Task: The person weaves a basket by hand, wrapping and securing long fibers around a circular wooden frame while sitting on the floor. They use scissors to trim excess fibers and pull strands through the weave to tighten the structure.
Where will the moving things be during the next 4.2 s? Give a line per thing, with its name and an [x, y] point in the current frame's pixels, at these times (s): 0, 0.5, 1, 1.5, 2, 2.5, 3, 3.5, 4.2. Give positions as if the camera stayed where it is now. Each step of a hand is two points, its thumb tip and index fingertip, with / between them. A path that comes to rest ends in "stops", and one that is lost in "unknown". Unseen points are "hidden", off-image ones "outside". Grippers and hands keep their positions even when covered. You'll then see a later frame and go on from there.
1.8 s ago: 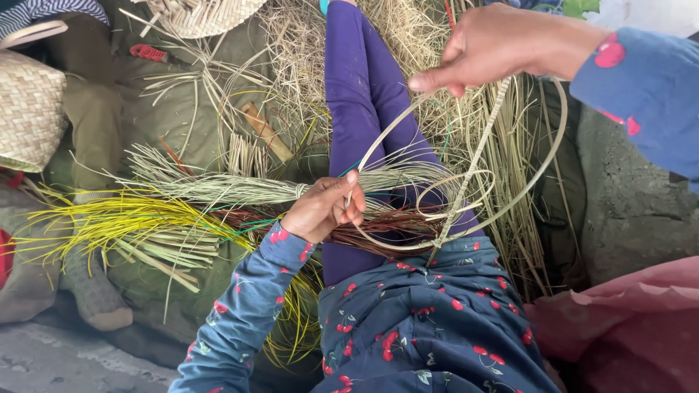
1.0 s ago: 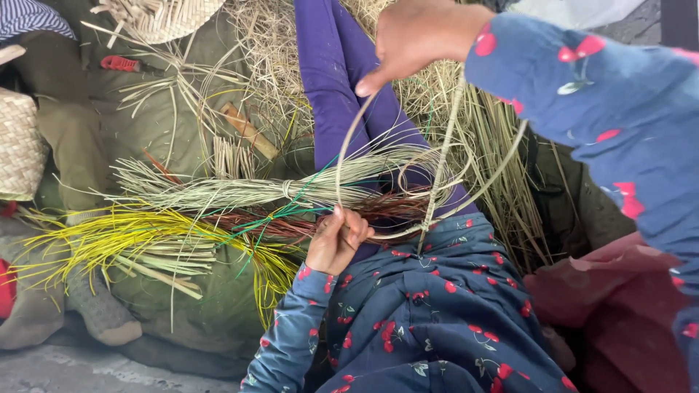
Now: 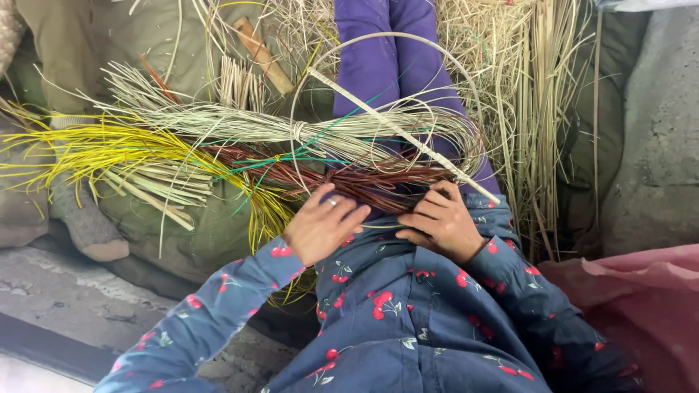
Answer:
round cane hoop with wrapped crossbar: [393, 129] [386, 122] outside outside outside outside [398, 60] [382, 122] [458, 100]
left hand: [360, 226]/[364, 209] [354, 225]/[352, 218] [310, 126]/[307, 102] [384, 118]/[373, 101] [425, 112]/[393, 111] [381, 96]/[359, 74] [393, 110]/[394, 93] [381, 141]/[378, 125] [434, 146]/[439, 145]
right hand: [393, 226]/[402, 220] [428, 208]/[440, 192] [506, 148]/[504, 123] [474, 110]/[469, 85] [466, 126]/[458, 111] [459, 120]/[453, 105] [435, 194]/[427, 179] [532, 157]/[525, 137] [462, 136]/[455, 137]

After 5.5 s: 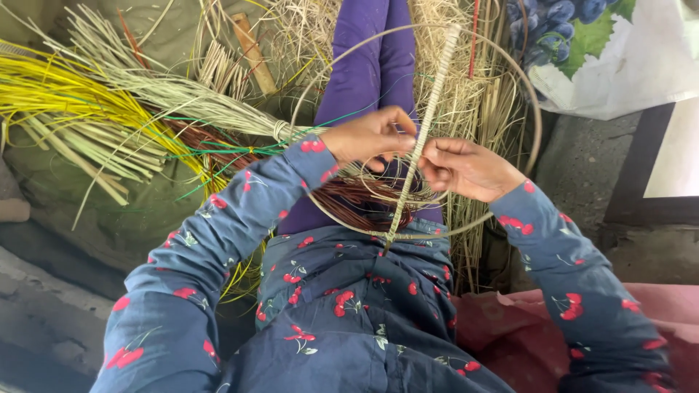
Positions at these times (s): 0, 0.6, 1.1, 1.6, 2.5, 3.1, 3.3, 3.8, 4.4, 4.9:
round cane hoop with wrapped crossbar: [424, 131] [357, 110] [367, 123] [387, 123] [384, 126] [391, 67] [479, 35] [449, 49] [434, 49] [436, 44]
left hand: [415, 146]/[413, 143] [363, 114]/[355, 120] [374, 131]/[364, 136] [404, 9]/[383, 17] [414, 22]/[404, 29] outside outside [321, 23]/[353, 31] [311, 52]/[340, 85] [311, 29]/[329, 83]
right hand: [428, 154]/[419, 165] [488, 118]/[451, 136] [478, 139]/[457, 162] [494, 95]/[485, 125] [468, 167]/[455, 195] [405, 189]/[386, 174] [431, 152]/[403, 147] [413, 147]/[392, 142] [402, 150]/[385, 151] [400, 150]/[385, 155]

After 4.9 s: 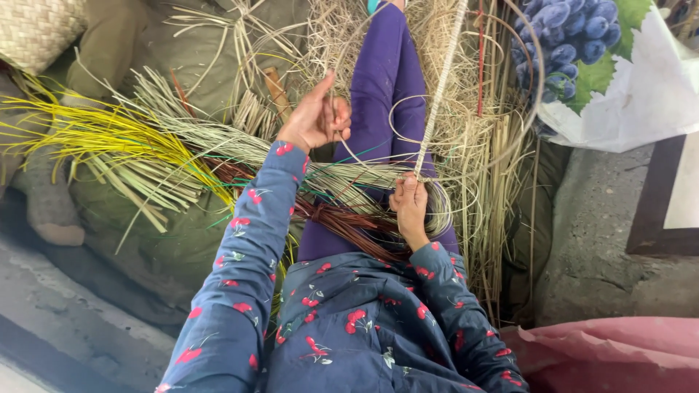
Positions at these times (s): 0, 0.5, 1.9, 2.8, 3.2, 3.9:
round cane hoop with wrapped crossbar: [442, 82] [440, 83] [456, 91] [436, 105] [415, 101] [381, 110]
left hand: [333, 73]/[348, 117] [318, 64]/[349, 100] [386, 161]/[394, 152] [325, 156]/[360, 166] [364, 189]/[359, 189] [387, 190]/[398, 188]
right hand: [414, 177]/[399, 181] [410, 177]/[395, 183] [425, 173]/[405, 172] [403, 198]/[388, 213] [394, 194]/[380, 205] [396, 202]/[390, 221]

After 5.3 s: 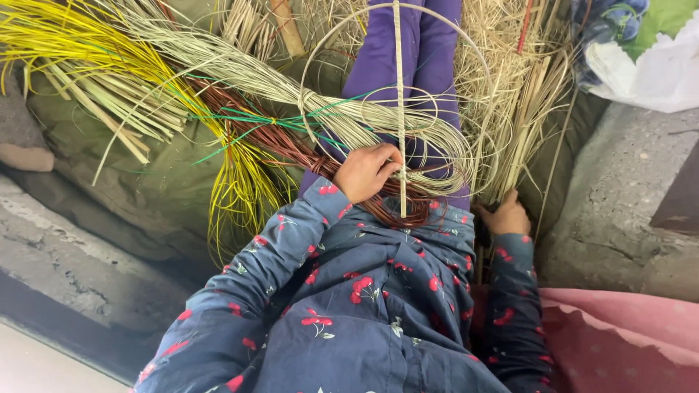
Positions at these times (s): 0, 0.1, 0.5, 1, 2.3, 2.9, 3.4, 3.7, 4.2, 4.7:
round cane hoop with wrapped crossbar: [400, 87] [401, 83] [402, 86] [400, 86] [402, 84] [403, 81] [396, 70] [400, 79] [415, 84] [423, 86]
dark metal scissors: hidden hidden [509, 184] [423, 171] [444, 163] [474, 154] [439, 144] [430, 154] [436, 173] [398, 166]
left hand: [400, 164]/[398, 162] [400, 165]/[399, 164] [399, 161]/[400, 162] [399, 160]/[398, 163] [356, 117]/[351, 121] [405, 164]/[410, 154] [406, 144]/[415, 135] [411, 158]/[414, 145] [417, 166]/[417, 154] [385, 170]/[381, 169]
right hand: [482, 207]/[509, 200] [502, 213]/[523, 201] [520, 196]/[514, 184] [447, 165]/[430, 165] [461, 163]/[444, 161] [466, 168]/[477, 178] [423, 158]/[456, 141] [427, 163]/[447, 160] [436, 173]/[445, 192] [404, 160]/[420, 183]

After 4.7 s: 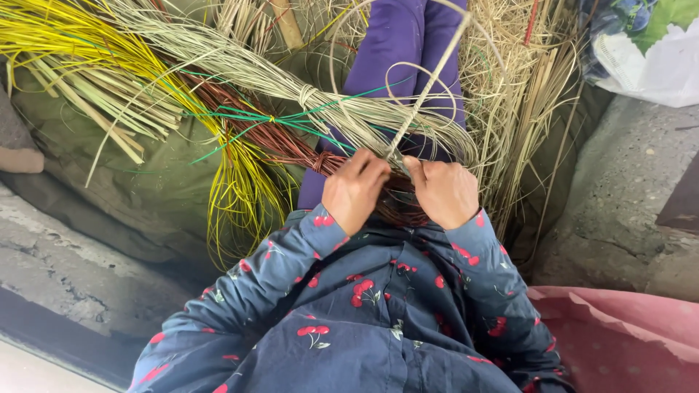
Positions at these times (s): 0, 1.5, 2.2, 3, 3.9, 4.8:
round cane hoop with wrapped crossbar: [430, 85] [439, 107] [436, 104] [516, 14] [496, 29] outside
dark metal scissors: [402, 167] [365, 147] [361, 147] hidden [401, 232] [401, 232]
left hand: [389, 172]/[385, 171] [356, 141]/[350, 147] [346, 130]/[343, 127] [418, 149]/[427, 152] [427, 125]/[395, 120] outside
right hand: [409, 161]/[424, 184] [381, 156]/[367, 137] [379, 162]/[369, 146] [430, 134]/[413, 133] [438, 134]/[430, 139] [432, 144]/[422, 144]

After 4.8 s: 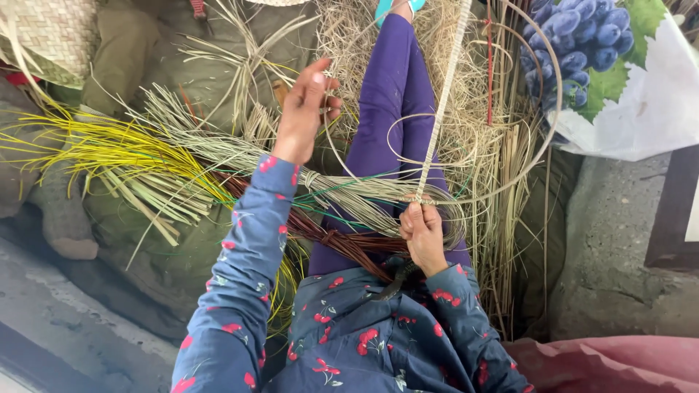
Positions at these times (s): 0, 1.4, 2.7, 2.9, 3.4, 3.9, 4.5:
round cane hoop with wrapped crossbar: [444, 96] [418, 101] [419, 111] [424, 111] [466, 128] [419, 76] [567, 156]
left hand: [318, 78]/[327, 63] [399, 28]/[397, 39] [423, 124]/[411, 129] [431, 120]/[424, 126] [254, 160]/[248, 137] [316, 181]/[307, 164] [445, 217]/[445, 206]
right hand: [414, 205]/[406, 205] [401, 208]/[390, 203] [398, 214]/[390, 213] [400, 214]/[391, 210] [422, 212]/[404, 204] [395, 171]/[382, 170] [497, 214]/[479, 202]

